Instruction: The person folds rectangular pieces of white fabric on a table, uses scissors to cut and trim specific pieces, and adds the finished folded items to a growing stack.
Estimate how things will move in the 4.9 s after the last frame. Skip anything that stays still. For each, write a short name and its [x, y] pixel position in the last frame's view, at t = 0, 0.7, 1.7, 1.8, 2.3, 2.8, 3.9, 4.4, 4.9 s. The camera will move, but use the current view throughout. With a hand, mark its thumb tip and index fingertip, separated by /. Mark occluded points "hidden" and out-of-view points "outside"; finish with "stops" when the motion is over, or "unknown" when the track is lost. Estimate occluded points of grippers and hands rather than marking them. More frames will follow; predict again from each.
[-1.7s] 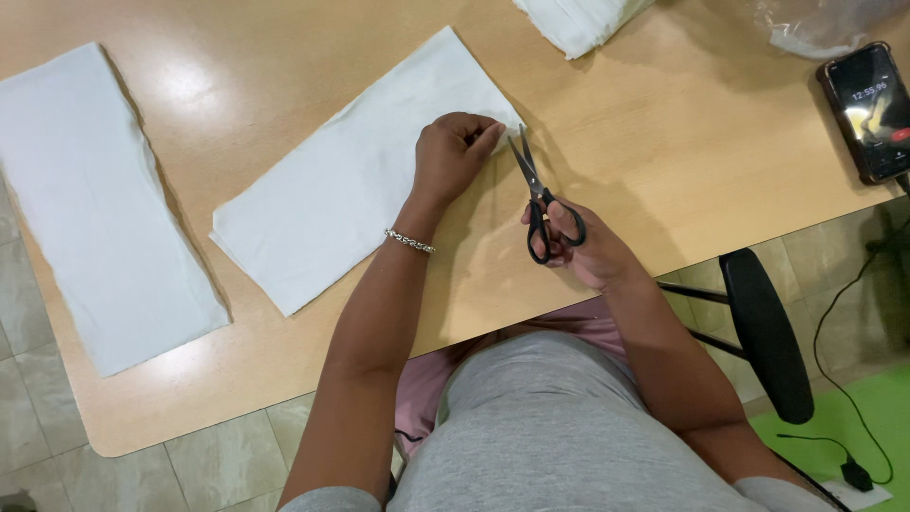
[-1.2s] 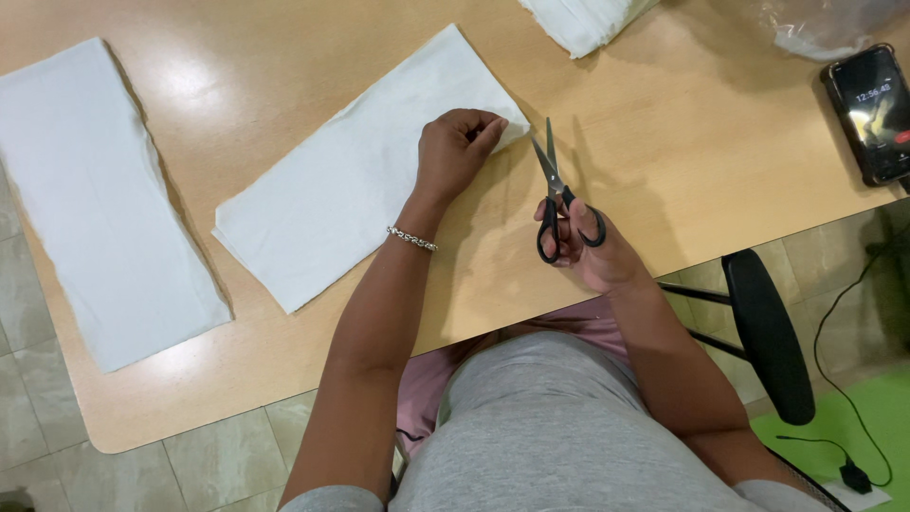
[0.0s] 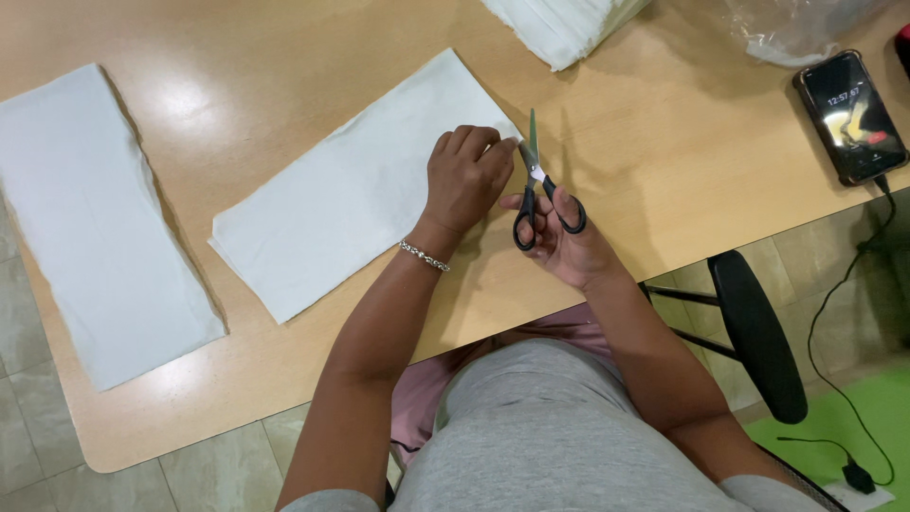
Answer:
black-handled scissors: [539, 179] [547, 185] [545, 183] [549, 173] [552, 167] [555, 166] [553, 163] [665, 136] [660, 130]
white fabric piece: [364, 186] [375, 187] [386, 179] [390, 176] [394, 179] stops
left hand: [506, 148]/[511, 142] [523, 157]/[527, 154] [525, 181]/[529, 168] [528, 185]/[531, 171] [522, 187]/[524, 171] [519, 199]/[519, 180] [513, 218]/[515, 200] [516, 210]/[520, 198] [518, 188]/[520, 182]
right hand: [562, 183]/[511, 199] [568, 188]/[528, 204] [555, 178]/[526, 201] [559, 172]/[525, 198] [563, 164]/[526, 193] [564, 156]/[535, 189] [556, 165]/[539, 192] [640, 194]/[693, 130] [653, 154]/[655, 150]

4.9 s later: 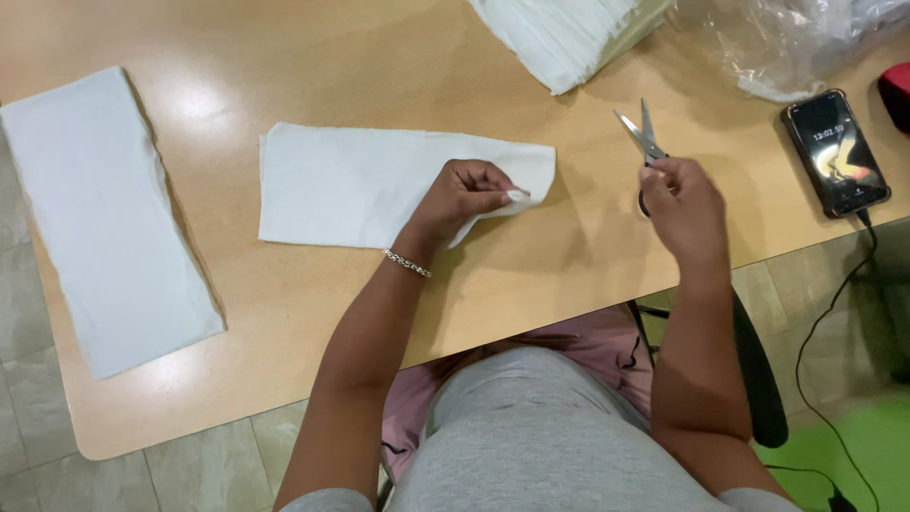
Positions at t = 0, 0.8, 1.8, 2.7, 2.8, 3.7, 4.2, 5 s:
black-handled scissors: [653, 154] hidden [652, 152] [652, 152] [652, 152] [652, 152] [655, 153] [621, 194]
white fabric piece: [402, 185] [535, 196] [478, 202] [474, 196] [474, 196] [452, 177] [445, 169] [438, 163]
left hand: [514, 201]/[516, 196] [428, 184]/[457, 166] [429, 186]/[432, 172] [423, 190]/[403, 185] [422, 187]/[403, 184] [495, 174]/[485, 136] [530, 207]/[511, 187] [507, 189]/[503, 190]
right hand: [645, 176]/[648, 172] [621, 152]/[613, 138] [527, 170]/[543, 166] [518, 140]/[536, 125] [520, 138]/[533, 127] [531, 180]/[554, 158] [662, 182]/[676, 161] [619, 235]/[638, 218]

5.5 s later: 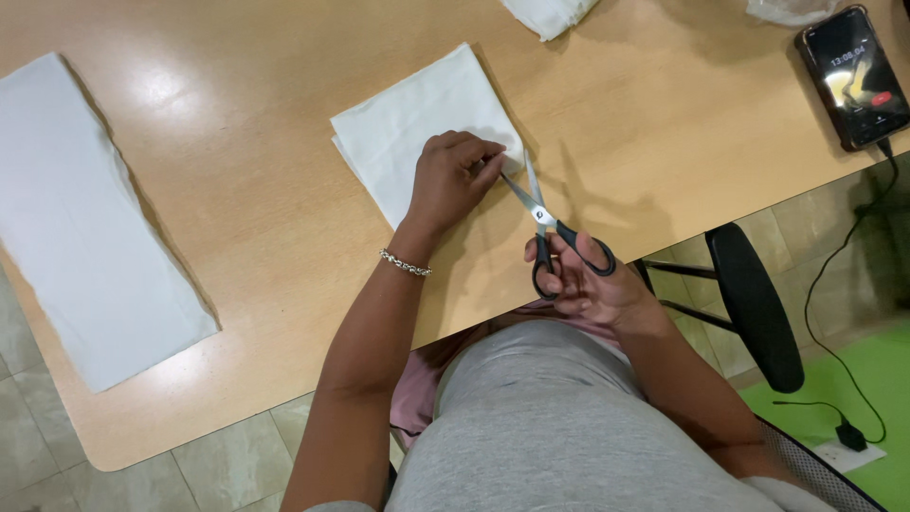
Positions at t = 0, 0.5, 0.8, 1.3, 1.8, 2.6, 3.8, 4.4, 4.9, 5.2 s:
black-handled scissors: [545, 219] [555, 195] [549, 199] [551, 191] [547, 183] [541, 178] [532, 152] [530, 139] [526, 128] [523, 133]
white fabric piece: [427, 137] [434, 138] [432, 140] [431, 141] [436, 139] [438, 141] [434, 135] [441, 122] [437, 127] [435, 129]
left hand: [505, 156]/[502, 154] [518, 180]/[510, 135] [512, 158]/[506, 118] [512, 156]/[504, 121] [510, 156]/[513, 124] [514, 161]/[521, 129] [505, 172]/[500, 104] [509, 157]/[506, 101] [495, 162]/[507, 103] [494, 158]/[505, 102]
right hand: [588, 230]/[533, 251] [582, 207]/[529, 222] [572, 212]/[521, 225] [577, 206]/[525, 218] [576, 195]/[524, 210] [559, 184]/[520, 204] [538, 156]/[517, 185] [534, 149]/[527, 174] [536, 135]/[523, 167] [530, 141]/[515, 168]

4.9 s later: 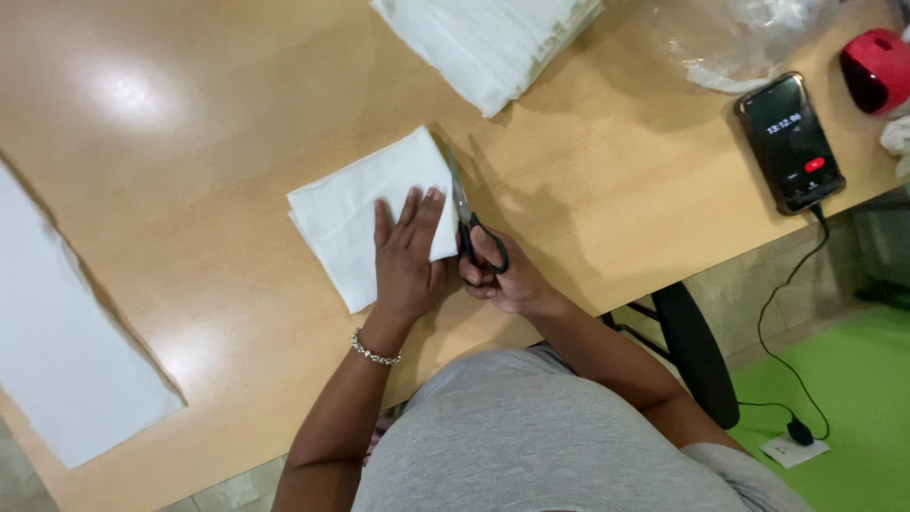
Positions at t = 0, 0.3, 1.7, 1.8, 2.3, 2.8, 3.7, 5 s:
black-handled scissors: [465, 213] [462, 215] [464, 190] [462, 188] [466, 183] [543, 182] [604, 188] [604, 188]
white fabric piece: [375, 218] [372, 219] [374, 226] [373, 226] [377, 227] [388, 234] [397, 230] outside
left hand: [436, 245]/[443, 192] [434, 242]/[441, 192] [427, 253]/[444, 208] [427, 253]/[445, 208] [429, 255]/[447, 211] [486, 296]/[471, 227] [361, 234]/[328, 245] unknown
right hand: [473, 222]/[464, 248] [469, 226]/[458, 246] [465, 206]/[472, 230] [465, 202]/[472, 229] [466, 195]/[474, 225] [511, 230]/[544, 198] [468, 200]/[493, 151] outside

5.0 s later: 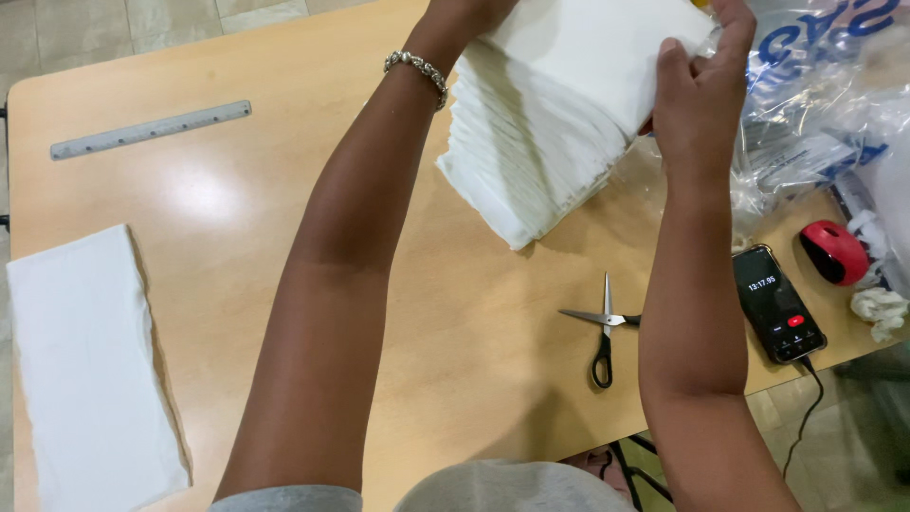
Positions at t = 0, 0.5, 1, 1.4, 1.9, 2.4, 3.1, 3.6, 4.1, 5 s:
black-handled scissors: [611, 321] [611, 321] [611, 321] [611, 321] [611, 321] [611, 321] [605, 322] [597, 323] [581, 325] [567, 336]
white fabric piece: [597, 43] [577, 40] hidden hidden hidden hidden hidden hidden hidden hidden
white fabric piece: [94, 377] [94, 377] [89, 372] [222, 346] [399, 345] [410, 348] [364, 329] [359, 331] stops
right hand: [680, 50]/[710, 2] [647, 125]/[652, 103] [439, 329]/[437, 322] [433, 324]/[432, 315] [489, 312]/[513, 278] [532, 295]/[538, 280] [598, 344]/[615, 323] [590, 352]/[623, 331] [585, 356]/[603, 336] [476, 318]/[480, 319]

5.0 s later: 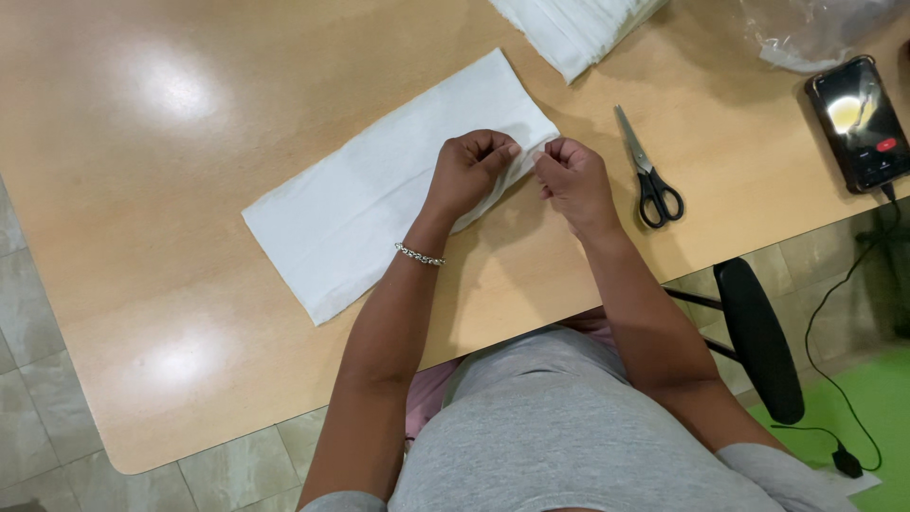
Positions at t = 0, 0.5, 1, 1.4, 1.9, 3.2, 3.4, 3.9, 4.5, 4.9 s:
black-handled scissors: [644, 168] [644, 168] [644, 168] [644, 168] [644, 168] [626, 186] [588, 220] [584, 187] stops
left hand: [514, 149]/[516, 154] [520, 156]/[520, 159] [514, 148]/[516, 154] [508, 143]/[509, 151] [525, 159]/[517, 147] [522, 156]/[519, 152] [522, 156]/[517, 152] [538, 181]/[526, 153] [539, 164]/[548, 148] [543, 173]/[550, 160]
right hand: [535, 160]/[538, 162] [526, 163]/[533, 170] [530, 162]/[536, 167] [541, 155]/[554, 146] [550, 150]/[546, 147] [611, 231]/[624, 215] [609, 239]/[569, 244] [607, 196]/[559, 211] [606, 199]/[553, 212] [605, 202]/[565, 220]

